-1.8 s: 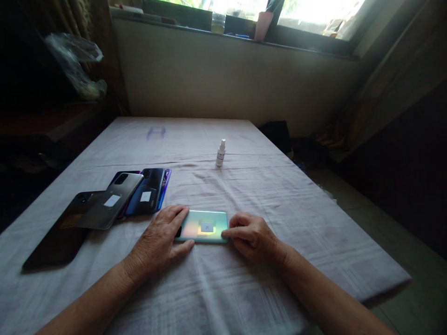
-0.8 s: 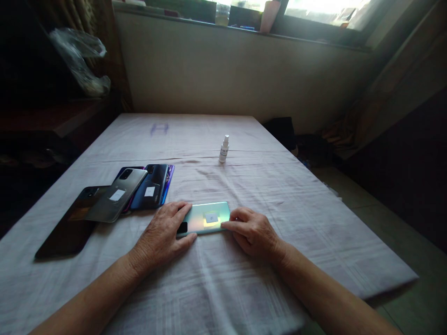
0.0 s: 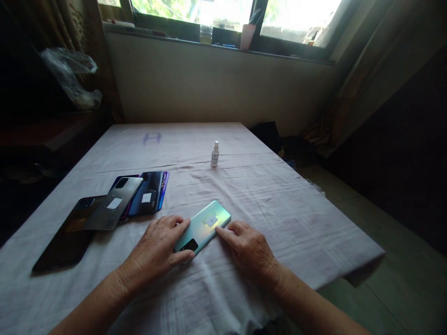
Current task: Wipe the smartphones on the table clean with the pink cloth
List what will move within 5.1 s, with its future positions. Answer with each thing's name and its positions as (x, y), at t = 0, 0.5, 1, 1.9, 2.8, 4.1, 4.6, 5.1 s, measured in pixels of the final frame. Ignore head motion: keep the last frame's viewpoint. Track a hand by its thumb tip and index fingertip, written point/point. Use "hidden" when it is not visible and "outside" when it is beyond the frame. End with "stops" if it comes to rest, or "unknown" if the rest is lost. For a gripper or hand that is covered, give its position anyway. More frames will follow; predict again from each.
right hand: (227, 237)/(216, 228) (235, 229)/(226, 218) (225, 226)/(216, 217) (213, 220)/(208, 217) (213, 216)/(210, 217) (214, 219)/(207, 217) stops

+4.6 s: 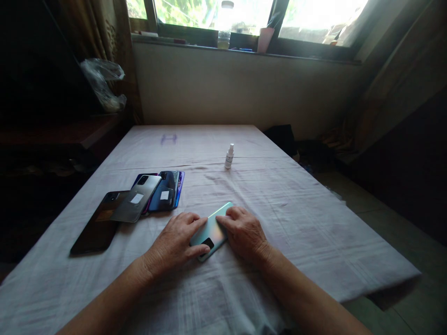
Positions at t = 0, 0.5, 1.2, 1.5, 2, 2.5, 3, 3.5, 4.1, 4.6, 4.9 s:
left hand: (205, 247)/(209, 222) (205, 248)/(210, 223) (206, 248)/(210, 225) (206, 248)/(210, 225) (207, 247)/(210, 225) (206, 246)/(210, 226) (207, 247)/(210, 225) (207, 247)/(210, 225) (192, 250)/(200, 230) stops
right hand: (225, 222)/(217, 220) (227, 220)/(219, 217) (233, 216)/(224, 213) (230, 218)/(221, 216) (225, 217)/(220, 216) (223, 213)/(221, 215) (224, 210)/(221, 213) (220, 214)/(217, 216) (218, 216)/(213, 217) (212, 224)/(207, 222) (215, 224)/(212, 221)

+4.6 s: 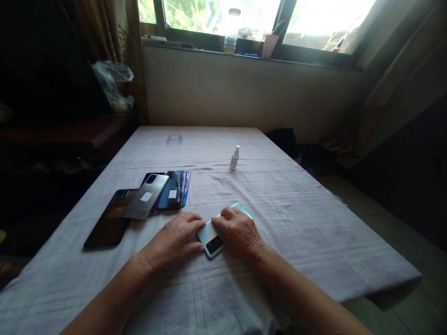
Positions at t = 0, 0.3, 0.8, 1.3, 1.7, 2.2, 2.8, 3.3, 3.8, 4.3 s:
mint green iridescent smartphone: (221, 229) (221, 229) (222, 228) (223, 228) (224, 228) (225, 228) (225, 228) (225, 227) (219, 210) (218, 211)
left hand: (202, 246)/(209, 228) (202, 246)/(208, 229) (202, 246)/(209, 228) (202, 246)/(209, 228) (203, 246)/(209, 228) (203, 246)/(210, 228) (204, 246)/(210, 227) (202, 246)/(209, 228) (209, 233)/(210, 219) (208, 238)/(215, 214)
right hand: (219, 223)/(214, 221) (222, 223)/(218, 221) (223, 228)/(219, 226) (226, 233)/(218, 231) (238, 229)/(232, 222) (234, 241)/(225, 239) (233, 242)/(223, 238) (245, 232)/(235, 227) (232, 200)/(225, 200) (238, 221)/(229, 223)

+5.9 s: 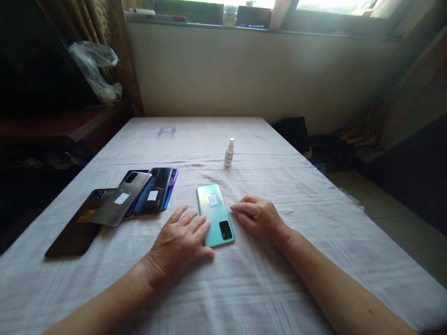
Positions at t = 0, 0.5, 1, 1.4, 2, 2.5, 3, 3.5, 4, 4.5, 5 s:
mint green iridescent smartphone: (214, 214) (219, 218) (218, 222) (214, 224) (215, 224) (214, 225) (215, 224) stops
left hand: (215, 250)/(211, 224) (199, 215)/(227, 204) (214, 236)/(209, 209) (200, 237)/(200, 209) (201, 237)/(201, 211) (201, 237)/(200, 211) stops
right hand: (238, 210)/(229, 209) (241, 205)/(234, 204) (245, 203)/(236, 202) (238, 217)/(229, 216) (242, 219)/(233, 220) (245, 210)/(235, 209) (247, 221)/(240, 224) (249, 230)/(242, 234) (238, 234)/(235, 242) (242, 229)/(237, 235) (232, 218)/(227, 219)

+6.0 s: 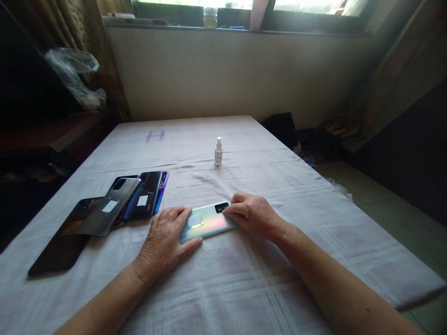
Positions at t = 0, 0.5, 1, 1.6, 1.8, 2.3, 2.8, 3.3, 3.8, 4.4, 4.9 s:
mint green iridescent smartphone: (207, 221) (208, 222) (209, 222) (208, 219) (207, 218) (197, 214) (196, 216) (197, 212) (196, 210) (196, 209) (194, 212)
left hand: (197, 237)/(194, 212) (197, 238)/(193, 211) (199, 238)/(193, 211) (197, 230)/(191, 214) (196, 230)/(191, 215) (191, 225)/(185, 220) (188, 227)/(191, 219) (187, 223)/(189, 216) (185, 219)/(186, 213) (184, 219)/(185, 213) (183, 225)/(185, 214)
right hand: (231, 212)/(226, 217) (228, 231)/(222, 239) (237, 215)/(231, 219) (234, 208)/(228, 210) (234, 205)/(227, 204) (232, 203)/(221, 200) (224, 206)/(211, 204) (225, 202)/(213, 198) (227, 193)/(221, 186) (226, 198)/(220, 198) (226, 197)/(216, 189)

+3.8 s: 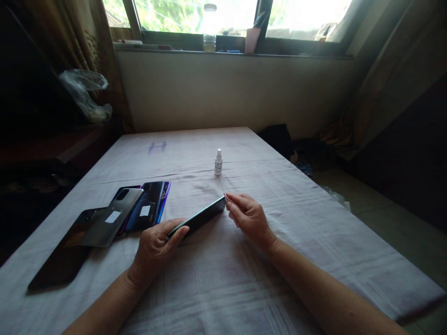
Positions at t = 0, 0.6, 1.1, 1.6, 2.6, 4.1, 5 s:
mint green iridescent smartphone: (197, 219) (197, 218) (195, 221) (195, 222) (182, 224) (191, 226) (190, 218)
left hand: (187, 227)/(188, 222) (186, 228)/(187, 222) (185, 234)/(187, 223) (182, 234)/(182, 228) (169, 237)/(175, 225) (180, 237)/(187, 230) (177, 232)/(183, 219)
right hand: (227, 201)/(221, 195) (226, 207)/(220, 206) (226, 206)/(216, 198) (212, 217)/(201, 210) (211, 215)/(198, 207) (206, 217)/(192, 204) (186, 222)/(172, 213)

